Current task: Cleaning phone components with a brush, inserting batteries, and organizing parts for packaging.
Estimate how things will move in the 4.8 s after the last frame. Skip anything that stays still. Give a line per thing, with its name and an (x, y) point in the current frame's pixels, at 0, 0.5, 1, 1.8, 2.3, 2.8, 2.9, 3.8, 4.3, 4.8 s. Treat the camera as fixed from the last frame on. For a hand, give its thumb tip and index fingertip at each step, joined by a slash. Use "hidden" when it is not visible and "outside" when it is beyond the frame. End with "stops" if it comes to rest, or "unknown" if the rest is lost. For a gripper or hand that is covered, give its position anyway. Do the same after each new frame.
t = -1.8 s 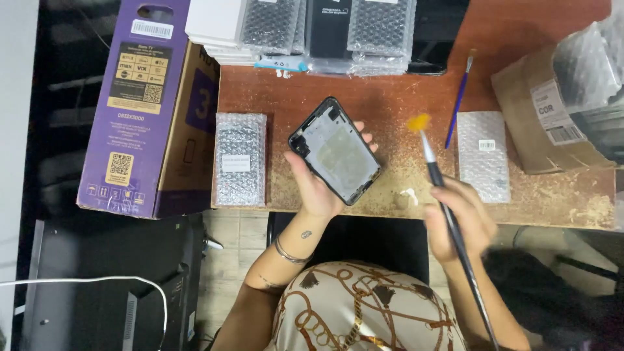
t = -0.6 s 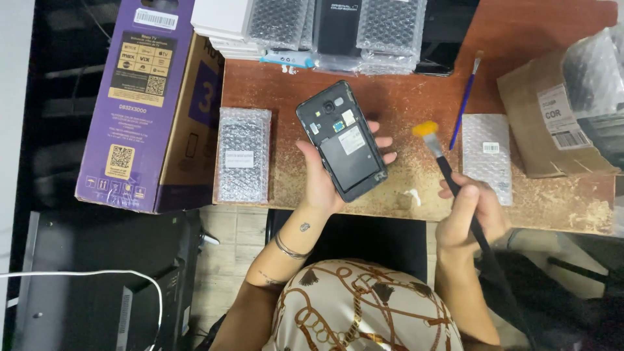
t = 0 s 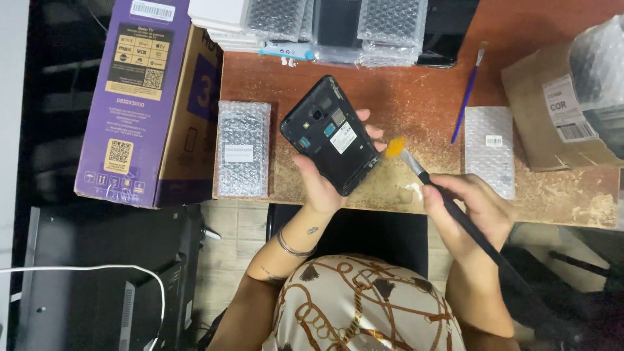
black smartphone chassis: (331, 136) (340, 138) (352, 141) (361, 144) (362, 146) (369, 152) (373, 156) (394, 154) (394, 150) (358, 157)
large black brush with yellow bristles: (466, 222) (443, 229) (455, 228) (458, 236) (453, 232) (461, 240) (480, 211) (533, 204) (529, 210) (491, 214)
left hand: (295, 163)/(358, 114) (304, 168)/(365, 117) (326, 176)/(374, 122) (321, 150)/(387, 128) (329, 138)/(395, 130) (342, 164)/(395, 141) (350, 169)/(394, 140) (370, 185)/(395, 140) (370, 181)/(393, 140) (322, 137)/(380, 143)
right hand: (426, 185)/(432, 180) (403, 207)/(398, 202) (404, 207)/(398, 205) (395, 197)/(391, 197) (407, 188)/(403, 192) (405, 215)/(401, 205) (439, 168)/(439, 164) (468, 180)/(467, 181) (463, 191)/(457, 187) (436, 185)/(434, 177)

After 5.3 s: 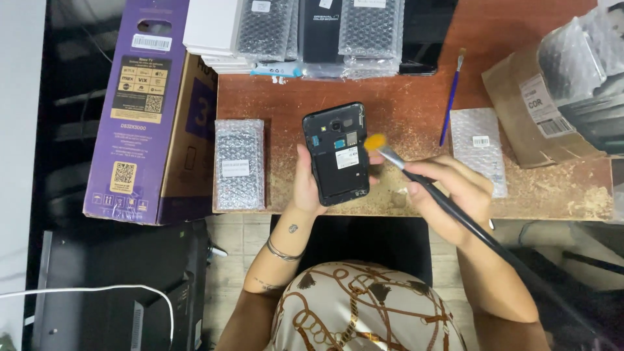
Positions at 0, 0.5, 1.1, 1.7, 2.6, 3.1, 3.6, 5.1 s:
black smartphone chassis: (336, 153) (326, 139) (362, 169) (358, 166) (344, 156) (342, 148) (326, 148) (328, 157)
large black brush with yellow bristles: (458, 214) (428, 239) (464, 189) (455, 206) (445, 223) (442, 224) (421, 153) (421, 153)
left hand: (298, 143)/(362, 134) (292, 141)/(342, 118) (345, 167)/(371, 139) (328, 153)/(381, 147) (310, 149)/(367, 135) (305, 143)/(361, 127) (296, 147)/(334, 129) (297, 155)/(335, 133)
right hand: (410, 181)/(405, 167) (377, 220)/(371, 216) (415, 164)/(411, 152) (407, 163)/(401, 156) (394, 190)/(387, 193) (396, 201)/(391, 199) (518, 125)/(523, 109) outside/(583, 58)

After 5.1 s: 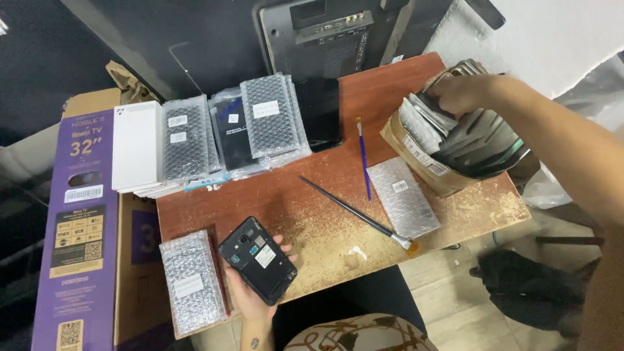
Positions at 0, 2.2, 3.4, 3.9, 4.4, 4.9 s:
black smartphone chassis: (257, 260) (263, 249) (265, 256) (252, 248) stops
large black brush with yellow bristles: (360, 215) (360, 215) (360, 215) (360, 215) (378, 233) (354, 310)
Samsung phone battery: hidden (464, 71) (336, 234) (279, 283) (281, 277) (292, 272)
left hand: (227, 269)/(262, 232) (221, 259)/(274, 225) (232, 254)/(240, 240) (261, 302)/(262, 241) (251, 250)/(291, 230) (263, 253)/(301, 224)
right hand: (455, 103)/(433, 115) (498, 80)/(477, 67) (352, 240)/(353, 229) (299, 281)/(298, 284) (368, 247)/(379, 245) (331, 305)/(333, 293)

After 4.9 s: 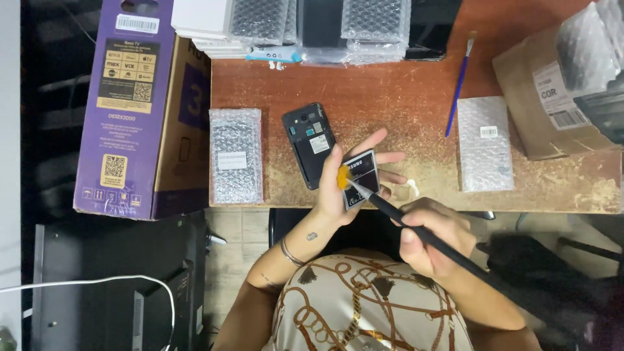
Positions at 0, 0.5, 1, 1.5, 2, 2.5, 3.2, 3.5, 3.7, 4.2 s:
black smartphone chassis: (312, 145) (312, 145) (312, 145) (312, 145) (312, 145) (312, 145) (326, 150) (326, 145) (316, 143) (333, 147)
large black brush with yellow bristles: (429, 237) (432, 239) (465, 232) (416, 245) (438, 144) (436, 136) stops
Samsung phone battery: (359, 179) (347, 172) (344, 161) (359, 169) (336, 194) (341, 186) (343, 164) (341, 188) (341, 185) (336, 176)
left hand: (336, 149)/(383, 132) (306, 143)/(370, 126) (356, 160)/(345, 148) (322, 143)/(375, 132) (365, 205)/(351, 164) (304, 169)/(335, 169) (314, 153)/(315, 143) (300, 148)/(310, 134) (287, 151)/(305, 124) (300, 164)/(339, 134)
right hand: (412, 223)/(413, 213) (408, 227)/(407, 218) (445, 225)/(445, 219) (394, 221)/(384, 207) (431, 150)/(451, 174) (348, 192)/(351, 190) (339, 172)/(339, 158) (342, 198)/(354, 196) (344, 191)/(350, 194) (335, 202)/(328, 191)

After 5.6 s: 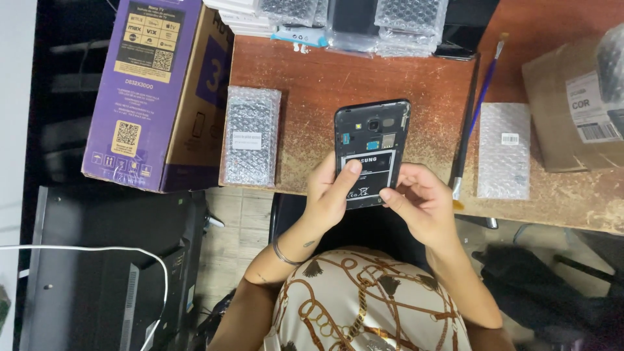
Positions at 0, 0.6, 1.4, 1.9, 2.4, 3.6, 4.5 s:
black smartphone chassis: (371, 154) (374, 154) (381, 152) (371, 154) (365, 152) (370, 141) (368, 132)
large black brush with yellow bristles: (466, 132) (466, 132) (466, 132) (466, 132) (459, 137) (450, 235) (448, 143)
left hand: (353, 161)/(362, 152) (344, 156)/(364, 146) (348, 158)/(349, 125) (339, 156)/(378, 131) (333, 136)/(372, 123) (338, 132)/(387, 116) (327, 129)/(382, 100)
right hand: (384, 193)/(388, 169) (388, 195)/(390, 176) (394, 193)/(399, 176) (371, 198)/(377, 179) (442, 174)/(459, 173) (397, 214)/(410, 217) (384, 203)/(412, 192)

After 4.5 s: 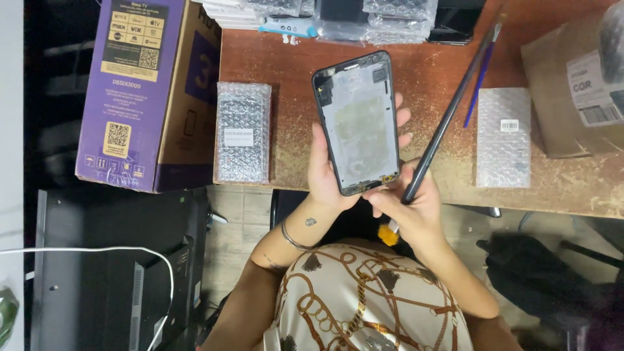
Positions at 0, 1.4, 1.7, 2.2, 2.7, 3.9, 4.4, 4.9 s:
black smartphone chassis: (357, 124) (387, 163) (391, 163) (392, 164) (390, 165) stops
large black brush with yellow bristles: (441, 132) (563, 204) (542, 208) (564, 201) (504, 214) (502, 213) (478, 209) (505, 183)
left hand: (315, 122)/(370, 90) (345, 157)/(415, 142) (353, 156)/(408, 141) (352, 154)/(409, 139) (354, 154)/(387, 147) (353, 156)/(386, 146) (348, 144)/(390, 132) (350, 144)/(393, 135)
right hand: (378, 196)/(406, 183) (540, 188)/(523, 168) (522, 191)/(494, 172) (543, 180)/(510, 166) (467, 194)/(447, 182) (463, 187)/(446, 177) (442, 186)/(426, 181) (466, 166)/(444, 164)

